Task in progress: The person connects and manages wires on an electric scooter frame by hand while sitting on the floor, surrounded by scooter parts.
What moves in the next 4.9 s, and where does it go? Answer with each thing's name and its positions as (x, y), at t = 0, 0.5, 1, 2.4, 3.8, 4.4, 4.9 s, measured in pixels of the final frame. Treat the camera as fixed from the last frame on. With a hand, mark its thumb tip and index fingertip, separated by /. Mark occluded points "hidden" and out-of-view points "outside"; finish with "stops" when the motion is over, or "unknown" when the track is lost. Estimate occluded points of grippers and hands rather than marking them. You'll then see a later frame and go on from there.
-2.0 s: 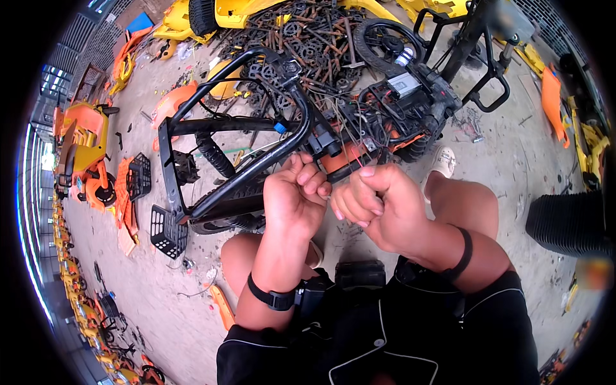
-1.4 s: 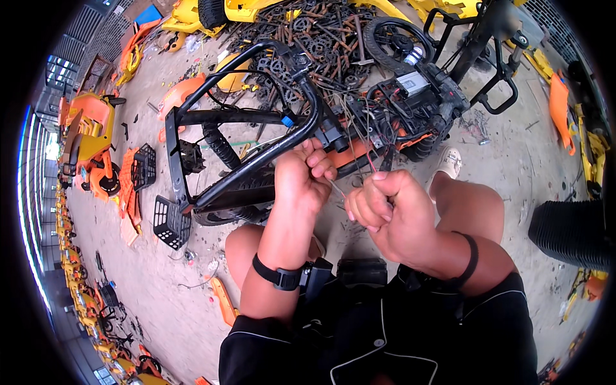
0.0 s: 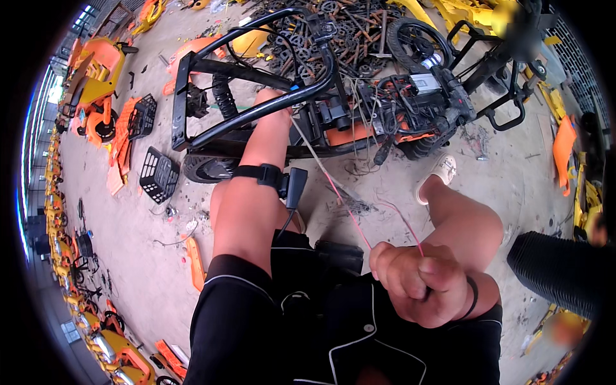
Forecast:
thin red and black wire with grey sheath: (332, 182) (351, 180) (376, 137) (347, 128) (343, 129) (332, 131) (330, 130)
left hand: (272, 92)/(279, 91) (280, 93)/(285, 94) (346, 128)/(376, 148) (326, 148)/(330, 153) (320, 127)/(329, 131) (303, 112)/(319, 112) (309, 108)/(324, 109)
right hand: (426, 267)/(415, 284) (498, 221)/(475, 272) (464, 84)/(449, 115) (439, 72)/(427, 79) (371, 100)/(347, 101) (376, 95)/(351, 109) (372, 88)/(345, 90)

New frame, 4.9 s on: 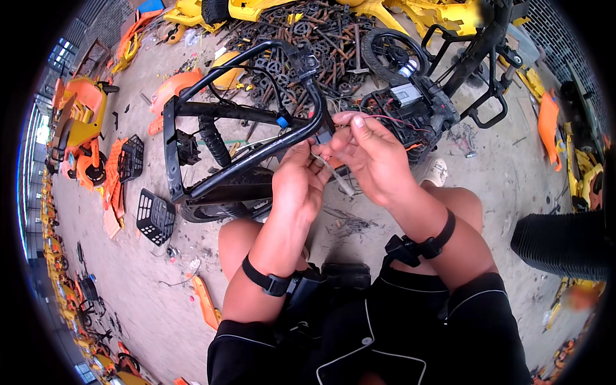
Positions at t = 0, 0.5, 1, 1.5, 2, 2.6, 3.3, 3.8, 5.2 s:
thin red and black wire with grey sheath: (325, 162) (320, 156) (318, 165) (330, 175) (359, 149) (350, 159) (343, 149) (345, 153) (326, 160)
left hand: (301, 141)/(316, 140) (304, 130)/(311, 133) (304, 133)/(304, 131) (292, 125)/(294, 123) (336, 129)/(358, 132) (345, 171)/(348, 158) (336, 169)/(341, 160) (285, 178)/(298, 184) (318, 161)/(340, 164)
right hand: (362, 116)/(335, 121) (346, 122)/(327, 138) (342, 141)/(326, 157) (366, 160)/(347, 178) (411, 105)/(391, 106) (406, 105)/(383, 105) (405, 88)/(393, 88) (481, 83)/(471, 77) (336, 181)/(341, 189)

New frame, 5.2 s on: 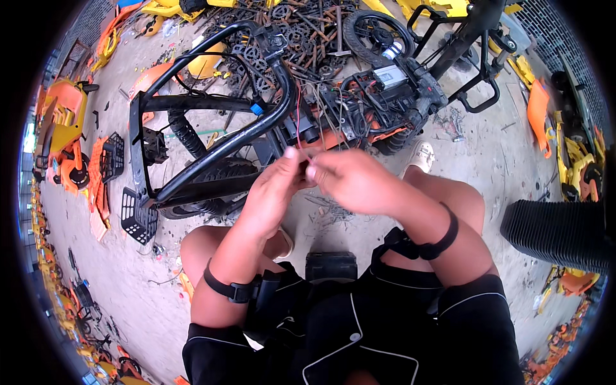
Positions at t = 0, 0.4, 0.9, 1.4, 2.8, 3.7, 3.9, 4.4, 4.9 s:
thin red and black wire with grey sheath: (301, 149) (307, 160) (299, 177) (327, 171) (306, 161) (324, 158) (324, 158) (339, 166) (349, 169)
left hand: (291, 151)/(318, 152) (304, 164)/(319, 168) (299, 159)/(314, 161) (327, 187)/(332, 191) (308, 169)/(310, 164) (318, 178)/(314, 179) (319, 181)/(318, 181) (327, 187)/(321, 191) (331, 196)/(324, 198)
right hand: (312, 172)/(319, 180) (310, 228)/(324, 232) (324, 256)/(330, 250) (335, 148)/(327, 146) (326, 162)/(323, 154) (337, 147)/(341, 147) (341, 148)/(344, 149) (328, 161)/(331, 162) (324, 162)/(326, 163)

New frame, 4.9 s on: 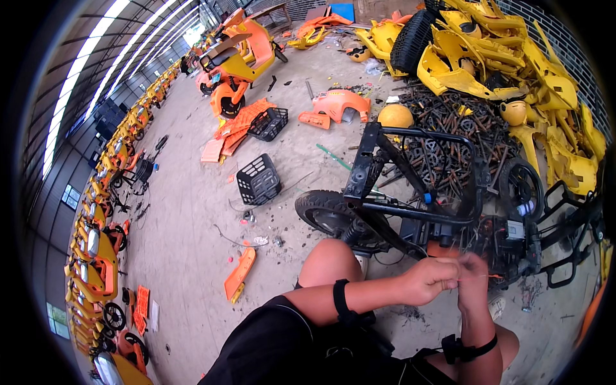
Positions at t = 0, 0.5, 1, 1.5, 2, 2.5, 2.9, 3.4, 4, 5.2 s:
thin red and black wire with grey sheath: (468, 276) (457, 267) (426, 251) (435, 255) (453, 256) (459, 259) (457, 263) (459, 255) (464, 261) (470, 269)
left hand: (452, 285)/(447, 283) (450, 285)/(445, 287) (416, 238)/(417, 250) (413, 218)/(415, 240) (440, 233)/(441, 247) (453, 257)/(453, 267) (455, 258)/(458, 264) (453, 258)/(450, 256) (454, 271)/(450, 276) (458, 266)/(453, 277)
right hand: (453, 264)/(454, 265) (449, 266)/(448, 267) (453, 262)/(448, 267) (449, 262)/(445, 262) (457, 270)/(463, 252) (456, 276)/(462, 250) (453, 271)/(463, 243) (459, 262)/(461, 255) (475, 256)/(475, 258) (462, 263)/(460, 265)

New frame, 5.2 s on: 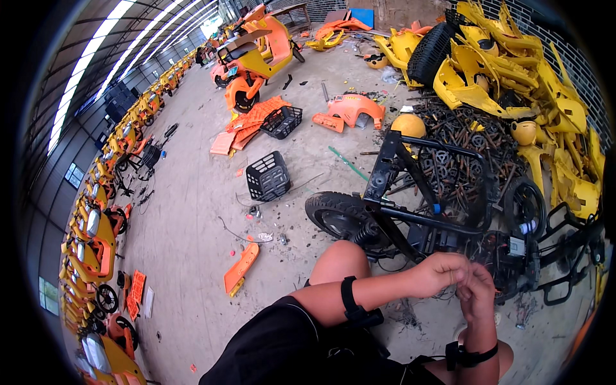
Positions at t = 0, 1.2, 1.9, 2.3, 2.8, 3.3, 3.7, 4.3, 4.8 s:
thin red and black wire with grey sheath: (475, 278) (462, 286) (441, 277) (437, 259) (429, 254) (442, 256) (443, 259) (447, 272) (448, 261)
left hand: (466, 275)/(460, 284) (449, 289)/(443, 294) (446, 285)/(438, 291) (438, 269)/(430, 277) (420, 230)/(416, 241) (427, 220)/(425, 237) (428, 224)/(426, 239) (447, 253)/(440, 265) (444, 248)/(438, 258)
right hand: (468, 272)/(466, 274) (441, 281)/(439, 274) (432, 280)/(433, 281) (430, 280)/(429, 282) (435, 281)/(432, 284) (457, 264)/(445, 268) (452, 270)/(446, 271) (449, 279)/(435, 285) (442, 285)/(439, 286)

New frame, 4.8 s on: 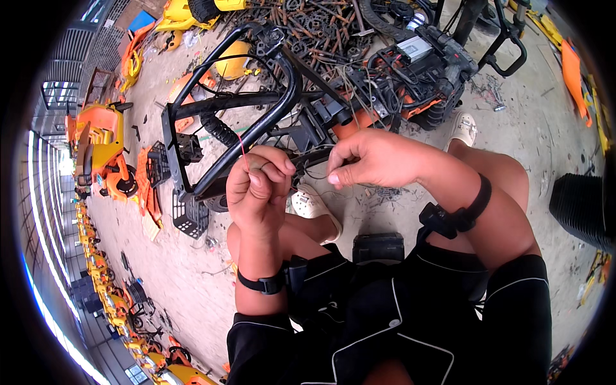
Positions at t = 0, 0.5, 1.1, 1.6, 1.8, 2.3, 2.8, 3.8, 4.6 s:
thin red and black wire with grey sheath: (300, 162) (298, 157) (309, 153) (310, 155) (309, 156) (306, 163) (320, 149) hidden (303, 156)
left hand: (253, 175)/(274, 180) (236, 170)/(257, 173) (285, 156)/(293, 157) (314, 166)/(318, 166) (314, 168)/(320, 167) (314, 178)/(325, 186) (309, 162)/(327, 176) (317, 162)/(331, 176) (281, 166)/(293, 187)
right hand: (332, 182)/(337, 181) (345, 168)/(346, 164) (378, 128)/(382, 122) (336, 141)/(323, 128) (333, 163)/(324, 154) (337, 152)/(335, 147) (327, 163)/(334, 164) (333, 158)/(334, 159) (337, 161)/(341, 165)

